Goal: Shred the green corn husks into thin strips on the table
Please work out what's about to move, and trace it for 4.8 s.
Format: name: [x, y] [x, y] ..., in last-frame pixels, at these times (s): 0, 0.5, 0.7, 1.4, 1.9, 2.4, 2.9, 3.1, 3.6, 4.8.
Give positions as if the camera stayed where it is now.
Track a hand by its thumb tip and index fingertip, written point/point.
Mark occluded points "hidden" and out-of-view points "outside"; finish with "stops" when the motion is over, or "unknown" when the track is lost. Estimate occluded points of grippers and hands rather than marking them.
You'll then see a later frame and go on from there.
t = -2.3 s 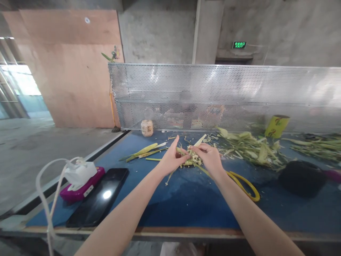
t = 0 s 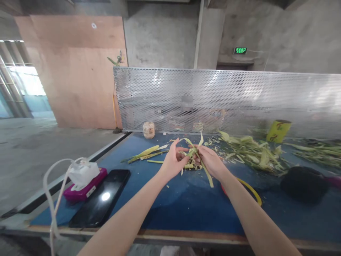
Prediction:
left hand: [191, 157]/[180, 138] [191, 157]/[172, 136] [190, 156]/[171, 136] [186, 150]/[169, 134] [186, 151]/[167, 133] [188, 155]/[167, 136] [193, 160]/[176, 138] [191, 159]/[175, 136] [192, 154]/[170, 139] [186, 149]/[166, 132]
right hand: [196, 147]/[191, 148] [191, 154]/[190, 146] [191, 155]/[189, 145] [190, 157]/[187, 153] [188, 156]/[189, 163] [190, 154]/[188, 152] [193, 150]/[192, 152] [196, 147]/[190, 150] [192, 151]/[189, 152] [196, 148]/[193, 149]

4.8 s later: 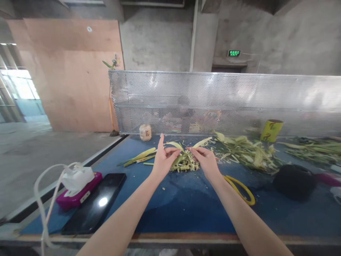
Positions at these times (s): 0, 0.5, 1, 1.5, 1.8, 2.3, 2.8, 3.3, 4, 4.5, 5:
pale green corn husk strips, knotted together: [185, 150] [184, 155] [183, 155] [188, 152] [189, 153] [188, 154] [186, 156] [184, 155] [186, 155] [188, 158] [181, 155]
left hand: [181, 151]/[162, 134] [183, 152]/[163, 136] [182, 151]/[164, 138] [183, 154]/[167, 140] [186, 158]/[169, 139] [186, 159]/[169, 139] [187, 161]/[169, 136] [184, 157]/[170, 138] [186, 156]/[175, 142] [188, 163]/[177, 146] [180, 154]/[167, 147]
right hand: [190, 149]/[188, 151] [183, 158]/[179, 154] [182, 158]/[183, 162] [187, 154]/[186, 150] [188, 154]/[189, 151] [192, 151]/[189, 147] [188, 155]/[188, 146] [187, 160]/[186, 148] [186, 154]/[186, 155] [188, 153]/[189, 156] [181, 166]/[177, 164]

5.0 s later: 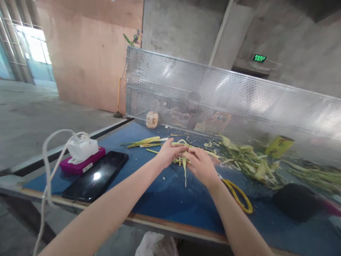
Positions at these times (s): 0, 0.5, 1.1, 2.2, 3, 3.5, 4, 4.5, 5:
pale green corn husk strips, knotted together: [188, 149] [189, 148] [191, 148] [189, 148] [190, 149] [194, 149] [191, 150] stops
left hand: [187, 147]/[174, 138] [189, 147]/[175, 130] [191, 149]/[180, 127] [191, 149]/[178, 131] [191, 150]/[178, 134] [194, 149]/[182, 132] [190, 152]/[178, 139] [192, 156]/[181, 136] [193, 152]/[183, 134]
right hand: [186, 159]/[182, 156] [194, 151]/[192, 150] [196, 149]/[197, 149] [192, 150]/[196, 144] [192, 152]/[194, 156] [194, 149]/[194, 151] [196, 150]/[194, 151] [193, 153]/[189, 152] [194, 153]/[199, 141]

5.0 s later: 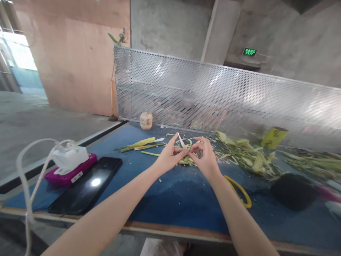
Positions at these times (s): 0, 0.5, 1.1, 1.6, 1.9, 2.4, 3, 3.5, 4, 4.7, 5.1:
left hand: [188, 151]/[177, 134] [186, 152]/[175, 134] [186, 153]/[170, 136] [187, 154]/[174, 138] [185, 157]/[178, 140] [181, 152]/[175, 136] [182, 148]/[172, 139] [188, 151]/[186, 147] [192, 173]/[186, 152] [186, 150]/[180, 135] [182, 145]/[168, 132]
right hand: [189, 152]/[194, 140] [187, 155]/[191, 139] [197, 144]/[193, 150] [192, 152]/[198, 160] [188, 157]/[193, 164] [193, 147]/[196, 145] [183, 156]/[181, 148] [188, 151]/[186, 147] [195, 144]/[194, 144] [190, 147]/[188, 149] [189, 148]/[188, 151]

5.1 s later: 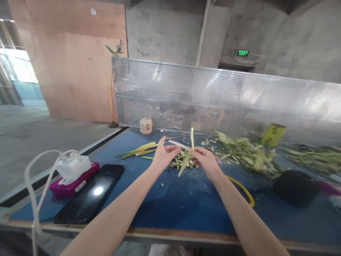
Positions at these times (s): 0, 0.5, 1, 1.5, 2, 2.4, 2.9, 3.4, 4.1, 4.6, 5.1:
left hand: [181, 149]/[168, 137] [190, 161]/[180, 145] [190, 157]/[176, 135] [189, 156]/[171, 135] [187, 155]/[166, 134] [191, 161]/[176, 134] [189, 159]/[176, 137] [194, 168]/[192, 168] [185, 150]/[174, 135] [185, 149]/[170, 134] [190, 153]/[182, 139]
right hand: [189, 151]/[188, 153] [190, 151]/[188, 149] [190, 150]/[188, 156] [188, 152]/[189, 146] [187, 162]/[183, 151] [188, 160]/[183, 152] [187, 158]/[186, 152] [189, 152]/[188, 152] [186, 154]/[189, 157] [189, 150]/[184, 153] [190, 150]/[188, 151]

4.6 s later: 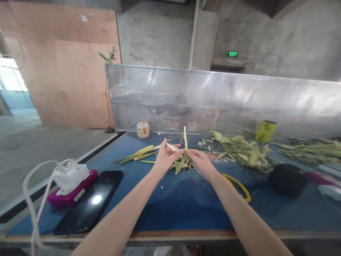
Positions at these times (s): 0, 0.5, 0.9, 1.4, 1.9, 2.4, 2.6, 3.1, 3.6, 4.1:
left hand: [182, 151]/[167, 137] [187, 154]/[179, 141] [193, 160]/[186, 144] [187, 158]/[171, 139] [183, 153]/[167, 137] [184, 152]/[166, 139] [181, 152]/[166, 137] [186, 160]/[175, 141] [182, 154]/[170, 140] [181, 153]/[165, 141]
right hand: [186, 152]/[182, 154] [187, 151]/[185, 152] [190, 149]/[188, 148] [186, 151]/[184, 159] [187, 158]/[188, 164] [183, 162]/[178, 155] [185, 159]/[180, 153] [184, 156]/[183, 156] [187, 152]/[185, 156] [184, 155]/[182, 159]

